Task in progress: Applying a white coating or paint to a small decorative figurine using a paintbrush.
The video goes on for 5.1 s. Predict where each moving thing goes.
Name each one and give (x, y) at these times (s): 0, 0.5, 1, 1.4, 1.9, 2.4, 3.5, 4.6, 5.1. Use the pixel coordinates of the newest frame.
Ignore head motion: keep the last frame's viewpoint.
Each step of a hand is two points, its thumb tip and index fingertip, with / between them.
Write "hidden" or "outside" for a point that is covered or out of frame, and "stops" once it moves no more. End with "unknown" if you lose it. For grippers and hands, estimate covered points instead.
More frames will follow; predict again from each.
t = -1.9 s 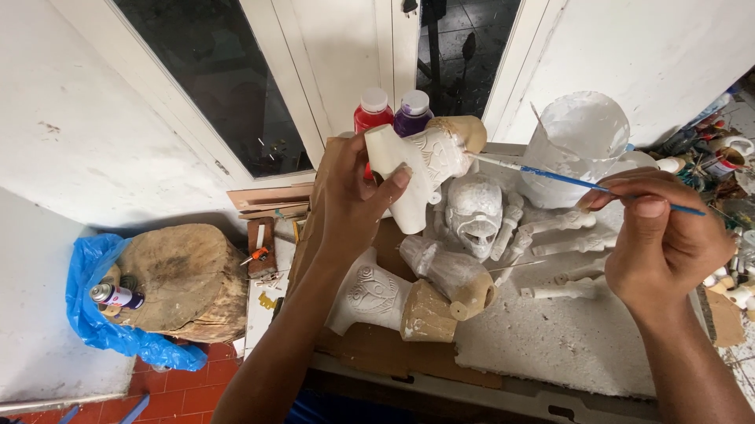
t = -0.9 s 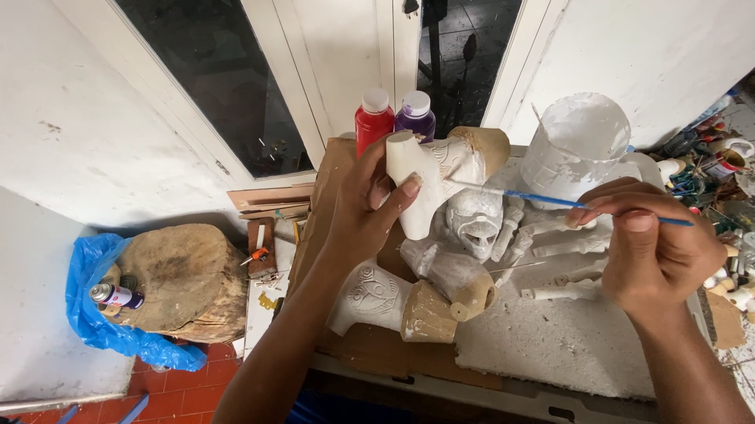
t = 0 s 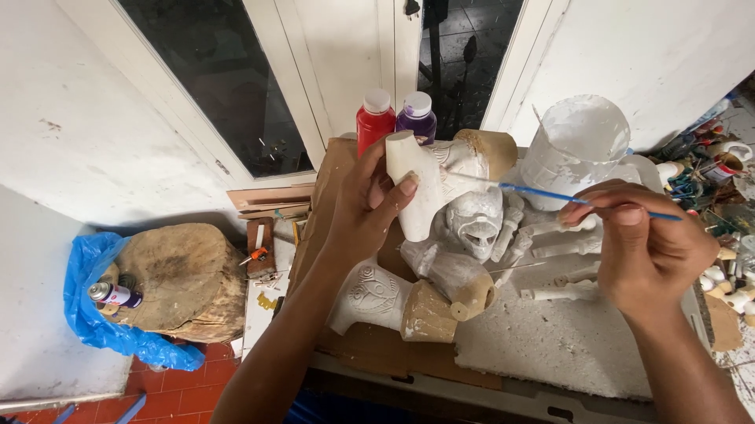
white carved wooden figurine torso: (445, 171) (445, 172) (451, 174) (445, 166) (444, 160) (443, 163) (433, 165) (440, 153) (447, 147)
blue-handled paintbrush: (562, 197) (565, 194) (585, 184) (587, 191) (579, 184) (576, 200) (650, 152) (663, 159) (612, 191)
left hand: (414, 179)/(411, 140) (419, 183)/(411, 145) (431, 202)/(421, 151) (432, 197)/(418, 149) (435, 201)/(419, 149) (428, 194)/(420, 146) (411, 177)/(402, 142) (417, 189)/(416, 144) (420, 195)/(430, 154)
right hand: (620, 207)/(600, 199) (629, 207)/(608, 199) (643, 205)/(611, 197) (639, 210)/(614, 195) (626, 206)/(599, 196) (623, 209)/(604, 203) (710, 143)/(682, 153) (741, 155)/(701, 164) (690, 208)/(655, 203)

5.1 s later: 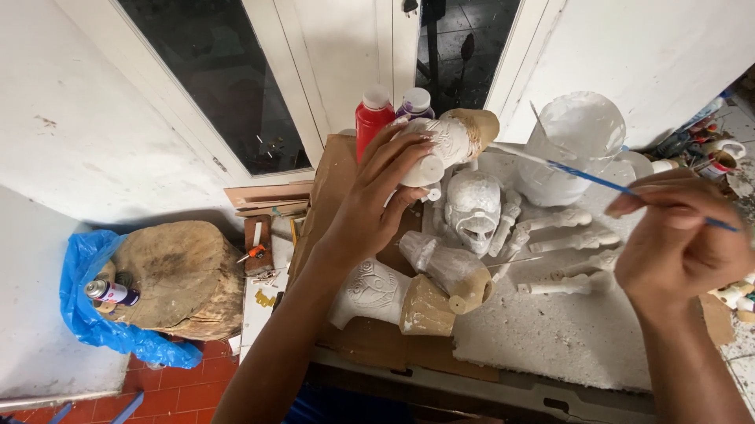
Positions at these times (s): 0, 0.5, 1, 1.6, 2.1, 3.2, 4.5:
white carved wooden figurine torso: (446, 141) (450, 141) (452, 144) (449, 145) (450, 141) (461, 148) (455, 142)
blue-handled paintbrush: (608, 184) (581, 188) (582, 174) (581, 185) (580, 173) (596, 184) (598, 184)
left hand: (420, 188)/(429, 148) (420, 185)/(432, 154) (425, 189)/(433, 155) (426, 190)/(430, 152) (420, 184)/(435, 158) (430, 197)/(445, 172) (418, 187)/(431, 158)
right hand: (683, 199)/(649, 195) (632, 199)/(601, 195) (634, 196)/(604, 187) (629, 194)/(601, 191) (625, 196)/(598, 184) (645, 192)/(619, 192) (656, 193)/(627, 191)

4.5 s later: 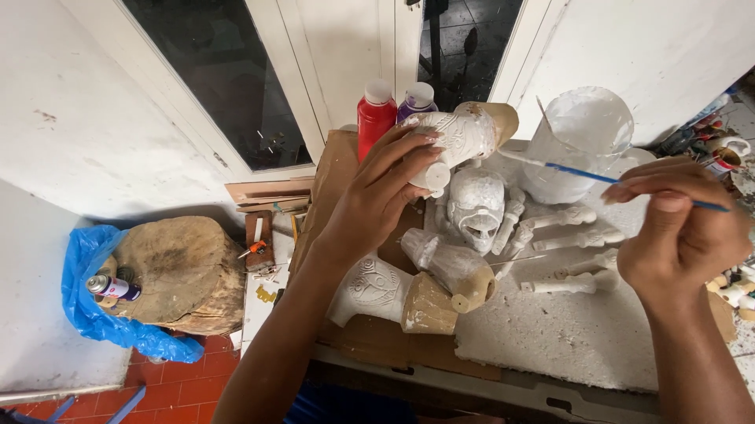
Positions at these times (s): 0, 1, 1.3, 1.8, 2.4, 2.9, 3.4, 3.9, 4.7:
white carved wooden figurine torso: (460, 137) (488, 151) (488, 147) (473, 144) (482, 148) (464, 143) (450, 147) (429, 144) (426, 146)
blue-handled paintbrush: (608, 180) (594, 100) (594, 102) (583, 109) (598, 109) (570, 116) (553, 123) (595, 191) (560, 190)
left hand: (422, 183)/(435, 153) (444, 204)/(430, 139) (428, 203)/(424, 132) (399, 165)/(404, 120) (405, 167)/(421, 123) (383, 140)/(413, 118) (391, 154)/(388, 103) (412, 160)/(381, 106) (416, 159)/(372, 105)
right hand: (669, 190)/(637, 188) (613, 184)/(608, 139) (615, 188)/(611, 145) (603, 191)/(600, 149) (624, 193)/(620, 149) (591, 191)/(588, 151) (580, 201)/(575, 157) (664, 212)/(628, 199) (601, 200)/(576, 194)

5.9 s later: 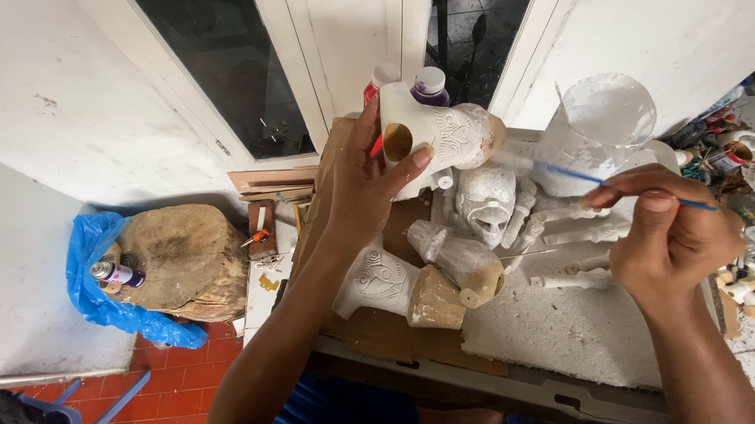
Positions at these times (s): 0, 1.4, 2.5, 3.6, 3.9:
blue-handled paintbrush: (599, 181) (670, 130) (595, 170) (597, 174) (599, 165)
left hand: (424, 152)/(381, 87) (413, 149)/(361, 91) (417, 149)/(389, 96) stops
right hand: (650, 192)/(621, 186) outside/(720, 136) (658, 188)/(629, 176) (650, 186)/(627, 180) (654, 183)/(626, 171)

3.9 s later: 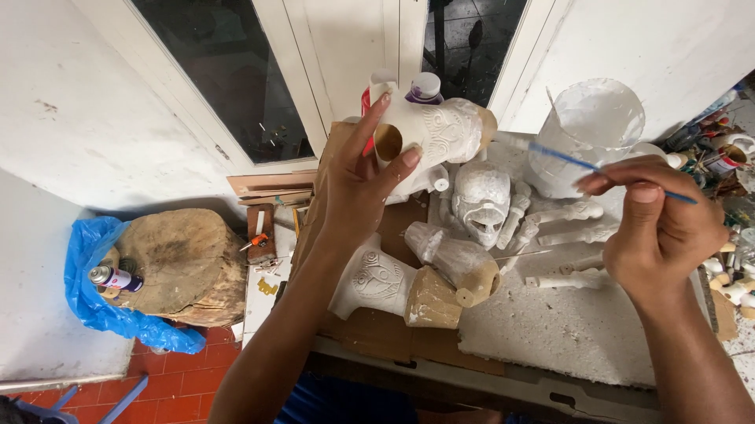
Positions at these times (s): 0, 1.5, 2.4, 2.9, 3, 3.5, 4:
blue-handled paintbrush: (586, 166) (613, 174) (568, 185) (595, 183) (584, 186) (594, 182) (601, 179)
left hand: (414, 155)/(385, 101) (427, 175)/(412, 114) (395, 143)/(374, 94) (388, 139)/(368, 92) (386, 139)/(367, 94) (392, 142)/(376, 93) (392, 143)/(377, 96)
right hand: (639, 183)/(613, 172) (677, 179)/(648, 181) (620, 198)/(587, 190) (645, 201)/(616, 189) (637, 201)/(608, 192) (646, 191)/(617, 187) (654, 193)/(627, 184)

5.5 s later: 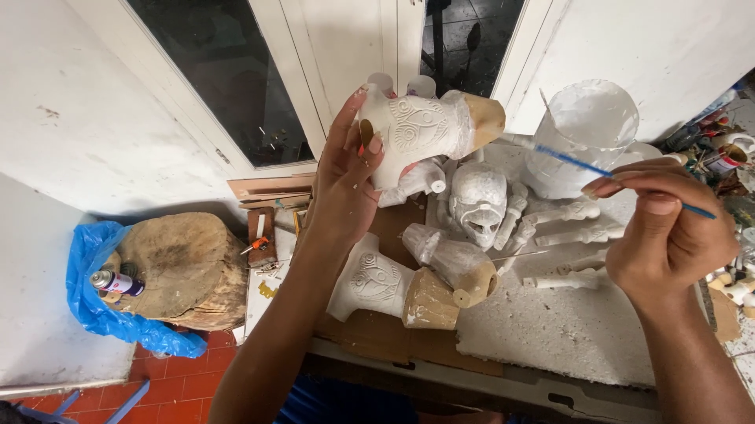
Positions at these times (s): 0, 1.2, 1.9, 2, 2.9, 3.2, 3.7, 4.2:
white carved wooden figurine torso: (426, 127) (428, 128) (428, 130) (431, 132) (464, 137) (459, 137) (460, 143) (454, 142)
blue-handled paintbrush: (599, 172) (594, 170) (639, 161) (619, 121) (572, 135) (568, 129) (563, 131) (597, 142)
left hand: (377, 144)/(366, 96) (377, 148)/(365, 97) (376, 147)/(365, 95) (381, 151)/(371, 98) (411, 163)/(395, 94) (410, 161)/(388, 99) (414, 163)/(408, 119) (426, 177)/(399, 112)
right hand: (656, 192)/(623, 182) (650, 200)/(619, 186) (691, 194)/(667, 172) (666, 175)/(651, 155) (607, 192)/(608, 137) (599, 196)/(595, 143) (592, 196)/(578, 151) (617, 172)/(596, 152)

